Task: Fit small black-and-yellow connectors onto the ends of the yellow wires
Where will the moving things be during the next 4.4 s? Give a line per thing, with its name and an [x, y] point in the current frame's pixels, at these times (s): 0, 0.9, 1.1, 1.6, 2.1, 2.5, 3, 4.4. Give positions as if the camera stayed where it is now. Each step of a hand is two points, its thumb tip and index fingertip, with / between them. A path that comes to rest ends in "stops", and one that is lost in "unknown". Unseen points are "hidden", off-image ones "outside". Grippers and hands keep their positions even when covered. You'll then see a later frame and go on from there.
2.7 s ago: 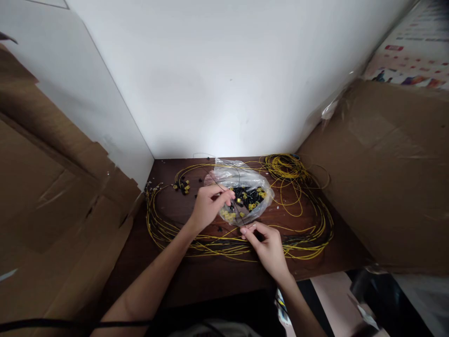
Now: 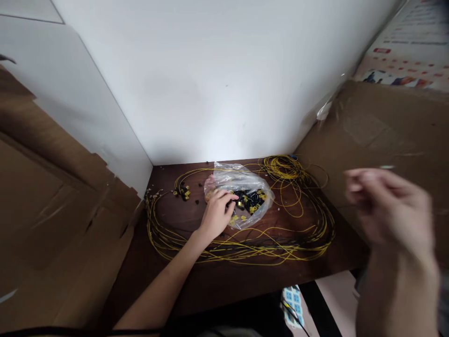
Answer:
thin black wire: hidden [246, 181] [248, 179] [234, 194] stops
left hand: [236, 201]/[241, 199] [240, 194]/[244, 193] [232, 194]/[233, 191] [226, 194]/[227, 189] [226, 195]/[228, 187] [229, 196]/[231, 190] stops

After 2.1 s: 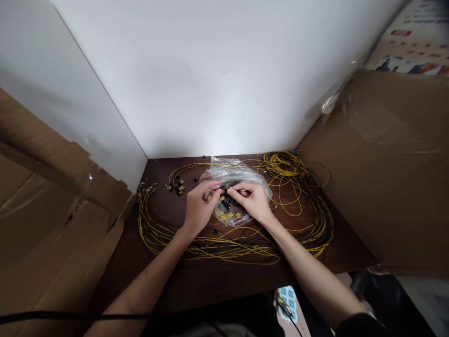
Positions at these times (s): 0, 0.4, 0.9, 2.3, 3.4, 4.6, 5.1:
left hand: [220, 191]/[222, 183] [223, 193]/[225, 187] stops

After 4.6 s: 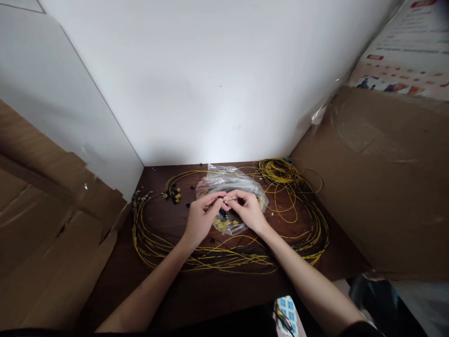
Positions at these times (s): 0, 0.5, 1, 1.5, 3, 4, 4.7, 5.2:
left hand: [223, 201]/[227, 194] [222, 202]/[225, 196] [221, 199]/[223, 196] [223, 199]/[224, 200] [223, 200]/[223, 204] [223, 204]/[225, 198] stops

